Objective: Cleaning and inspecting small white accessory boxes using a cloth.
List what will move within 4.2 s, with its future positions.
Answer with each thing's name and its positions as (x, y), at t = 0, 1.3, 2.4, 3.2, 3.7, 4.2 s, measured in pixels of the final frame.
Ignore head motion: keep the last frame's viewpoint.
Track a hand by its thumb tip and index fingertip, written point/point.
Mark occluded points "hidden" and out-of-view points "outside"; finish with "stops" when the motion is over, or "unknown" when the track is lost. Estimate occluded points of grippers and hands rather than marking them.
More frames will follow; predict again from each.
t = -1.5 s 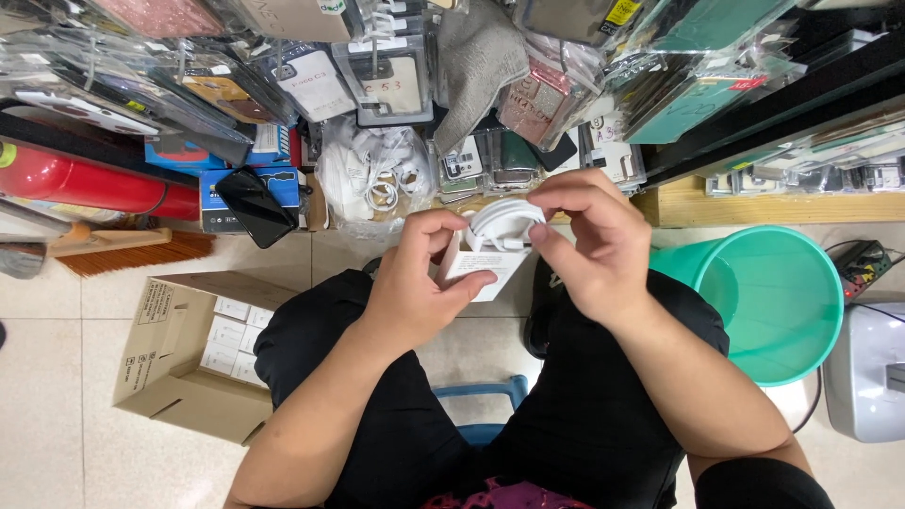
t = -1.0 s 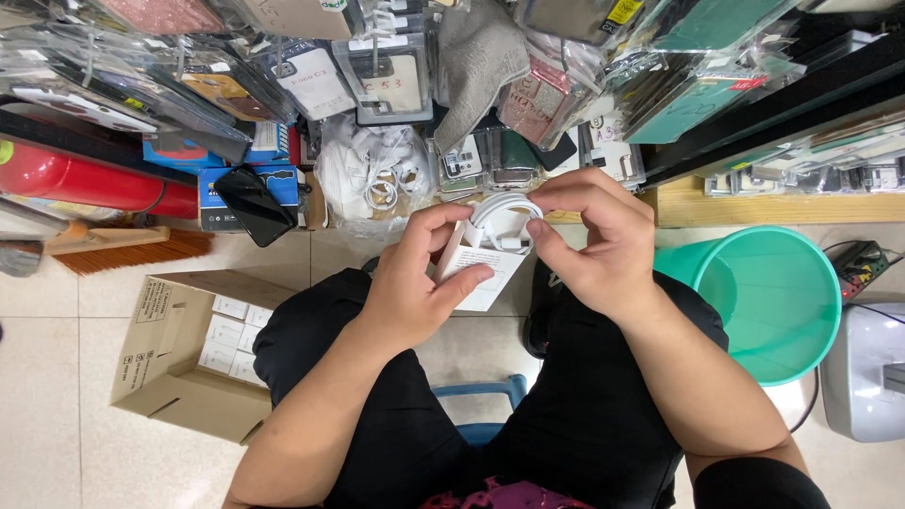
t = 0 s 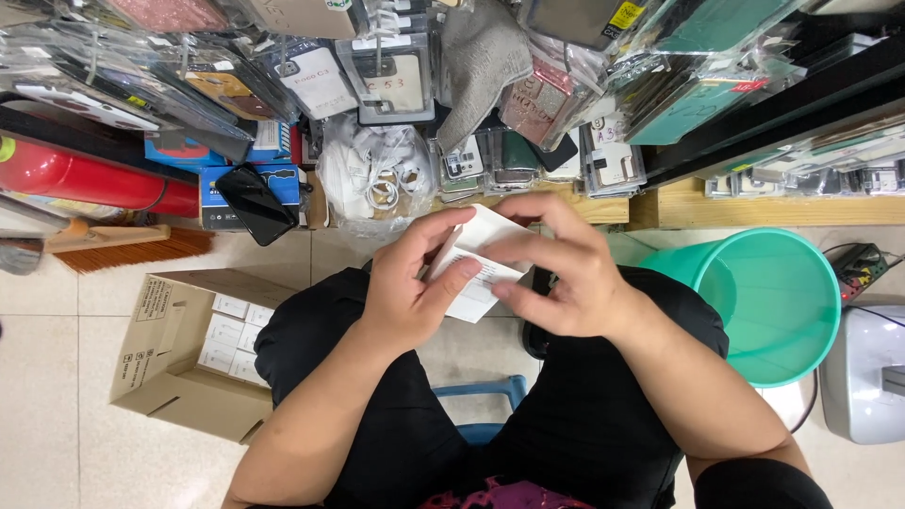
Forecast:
small white cable box: (477, 274) (474, 273) (474, 293) (478, 311) (481, 306) (508, 261)
left hand: (475, 263)/(470, 212) (468, 250)/(442, 241) (452, 260)/(454, 246) (448, 292)/(471, 284) (491, 296)/(477, 289) (515, 317)/(470, 200)
right hand: (493, 282)/(487, 255) (489, 262)/(506, 237) (498, 267)/(500, 246) (526, 276)/(511, 278) (511, 293)/(505, 282) (539, 218)/(538, 205)

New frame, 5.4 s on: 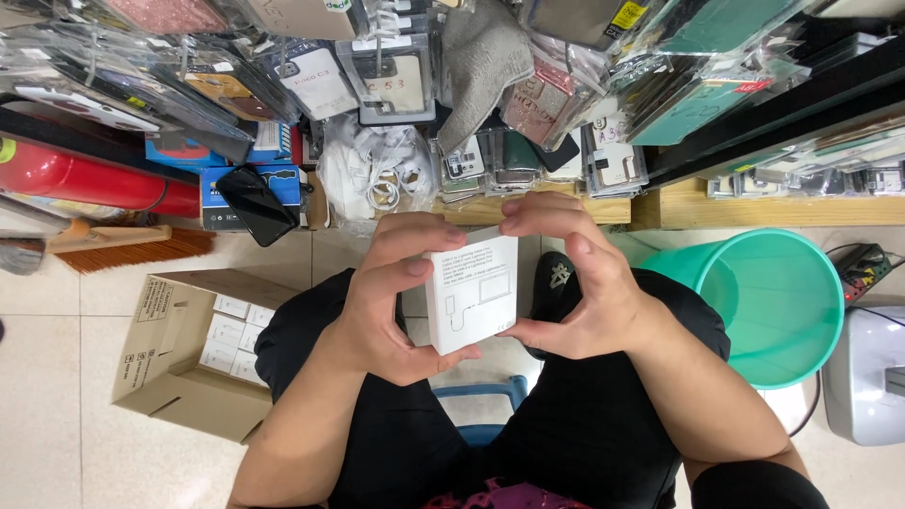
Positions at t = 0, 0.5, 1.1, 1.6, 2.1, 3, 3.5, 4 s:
small white cable box: (472, 290) (472, 277) (470, 235) (467, 228) (401, 241) hidden hidden (377, 235)
gray cleaning cloth: (482, 68) (482, 68) (482, 68) (482, 68) (479, 66) (398, 275) (417, 270) (511, 272)
left hand: (484, 343)/(431, 268) (490, 326)/(428, 248) (459, 261)/(433, 180) (511, 272)/(448, 176) (330, 230)/(413, 163) (386, 223)/(420, 172) (325, 223)/(358, 151) (299, 220)/(325, 135)
right hand: (488, 327)/(575, 237) (484, 291)/(540, 229) (486, 261)/(542, 245) (475, 251)/(472, 220) (507, 63)/(499, 74) (408, 331)/(380, 274) (418, 354)/(416, 252) (552, 253)/(543, 230)

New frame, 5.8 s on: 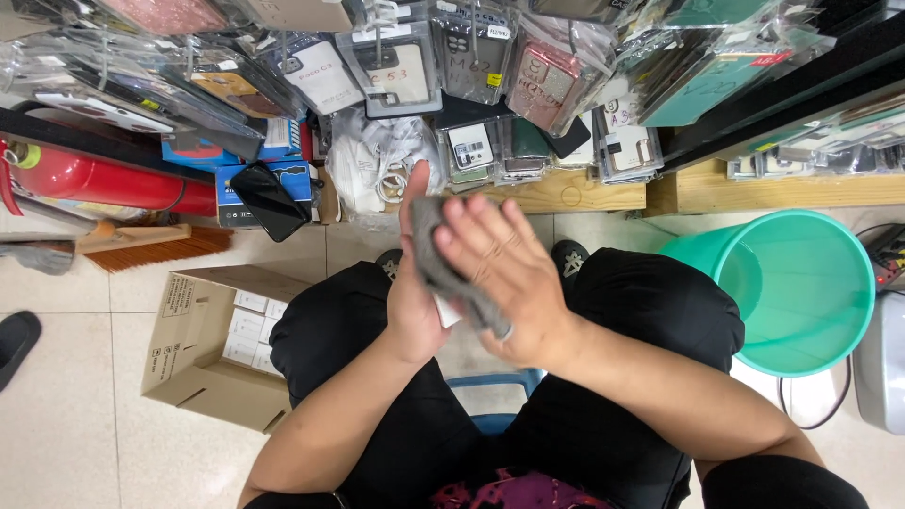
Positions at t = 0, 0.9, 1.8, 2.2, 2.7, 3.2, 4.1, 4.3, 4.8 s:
small white cable box: (445, 305) (428, 225) (441, 234) (447, 245) (462, 266) (482, 291) (470, 270) (451, 259) (453, 249)
gray cleaning cloth: (450, 266) (431, 293) (470, 290) (478, 297) (545, 227) (526, 247) (533, 213) (501, 272) (498, 289)
left hand: (410, 235)/(426, 169) (369, 238)/(390, 177) (465, 306)/(415, 183) (465, 330)/(414, 205) (488, 329)/(432, 200) (503, 352)/(482, 283) (479, 335)/(463, 269) (480, 309)/(451, 257) (490, 312)/(454, 268)
right hand: (450, 297)/(443, 235) (417, 359)/(403, 277) (528, 368)/(477, 294) (530, 386)/(473, 311) (587, 255)/(536, 217) (556, 304)/(507, 213) (566, 223)/(537, 221) (554, 349)/(491, 271) (560, 367)/(474, 295)

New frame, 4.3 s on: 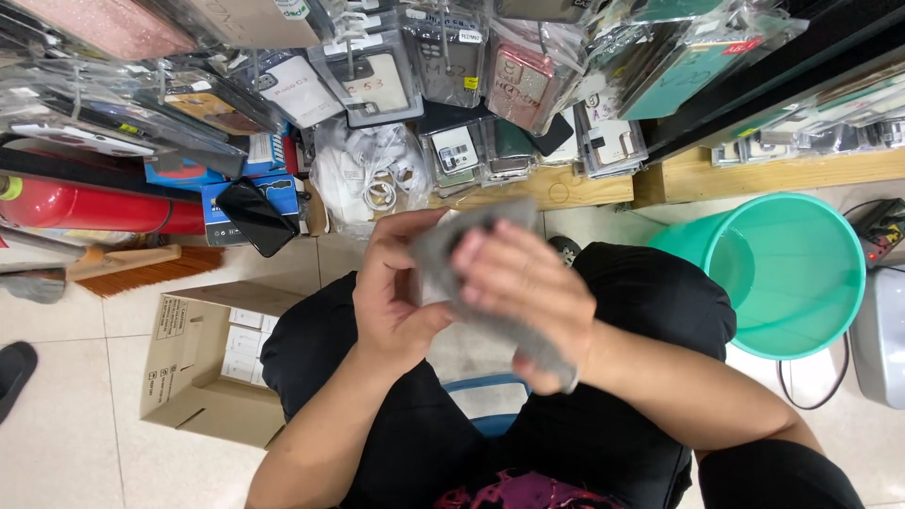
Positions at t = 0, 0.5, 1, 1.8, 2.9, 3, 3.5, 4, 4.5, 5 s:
small white cable box: (431, 269) (433, 258) (459, 288) (394, 254) (394, 248) (428, 263) (369, 241) (331, 229) (423, 265) (437, 268)
gray cleaning cloth: (481, 280) (477, 297) (505, 251) (450, 305) (507, 253) (503, 259) (427, 314) (525, 216) (477, 260) (493, 246)
left hand: (462, 317)/(433, 266) (472, 320)/(436, 277) (464, 358)/(447, 278) (336, 220)/(388, 208) (320, 220)/(366, 207) (369, 227)/(405, 219) (306, 222)/(353, 209) (249, 216)/(298, 202) (355, 234)/(402, 222) (367, 240)/(415, 230)
right hand: (535, 354)/(471, 278) (542, 373)/(456, 304) (528, 262)/(476, 224) (460, 370)/(427, 289) (560, 250)/(507, 222) (526, 286)/(459, 200) (436, 341)/(414, 287) (584, 185)/(511, 152) (461, 306)/(417, 238) (465, 290)/(422, 224)

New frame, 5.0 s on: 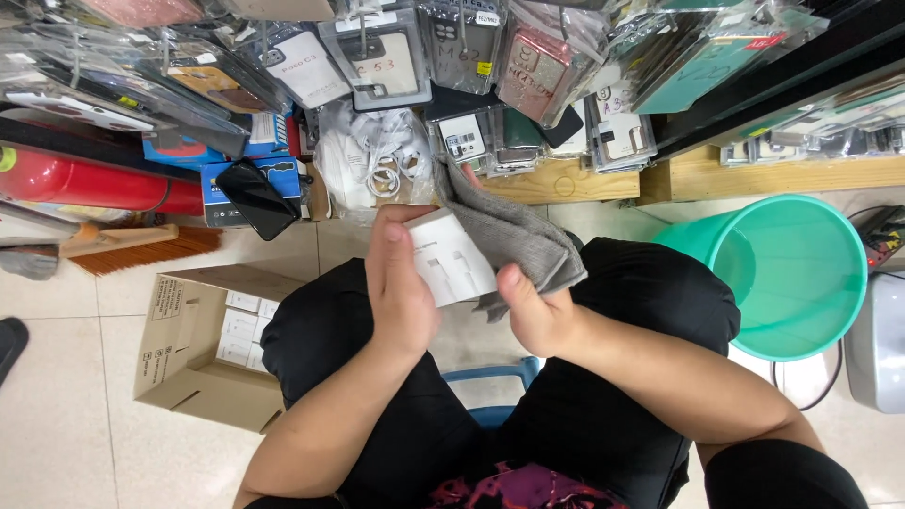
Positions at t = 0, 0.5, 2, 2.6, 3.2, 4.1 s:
small white cable box: (448, 257) (362, 223) (470, 263) (401, 237) (418, 231) (416, 221)
gray cleaning cloth: (512, 236) (464, 278) (513, 187) (423, 328) (436, 319) (443, 299)
left hand: (378, 226)/(426, 218) (290, 202)/(337, 188) (460, 252)/(462, 207) (367, 201)/(383, 202) (385, 208)/(391, 211) (389, 212)/(382, 209)
right hand: (483, 280)/(437, 211) (457, 304)/(426, 251) (514, 202)/(498, 161) (430, 389)/(398, 320) (439, 376)/(411, 309) (433, 339)/(418, 266)

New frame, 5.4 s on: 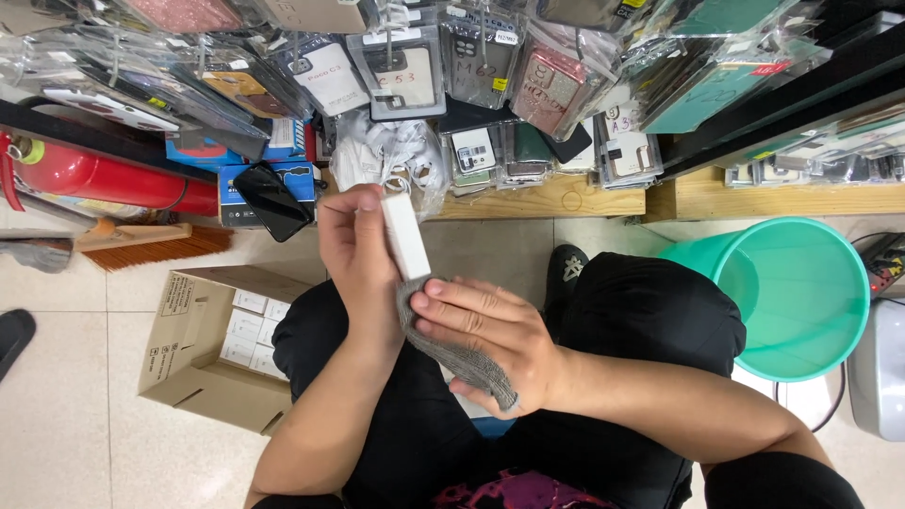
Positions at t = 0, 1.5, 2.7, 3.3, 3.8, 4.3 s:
small white cable box: (406, 239) (461, 218) (466, 247) (439, 216) (443, 229) (430, 234)
gray cleaning cloth: (450, 349) (542, 241) (553, 245) (559, 242) (501, 297) (533, 269)
left hand: (368, 201)/(373, 200) (491, 261)/(428, 171) (512, 274)/(431, 208) (413, 235)/(440, 180) (432, 251)/(451, 188) (406, 260)/(445, 186)
right hand: (446, 387)/(419, 321) (562, 239)/(517, 215) (568, 247)/(526, 214) (562, 280)/(550, 222) (484, 358)/(480, 267) (523, 295)/(506, 225)

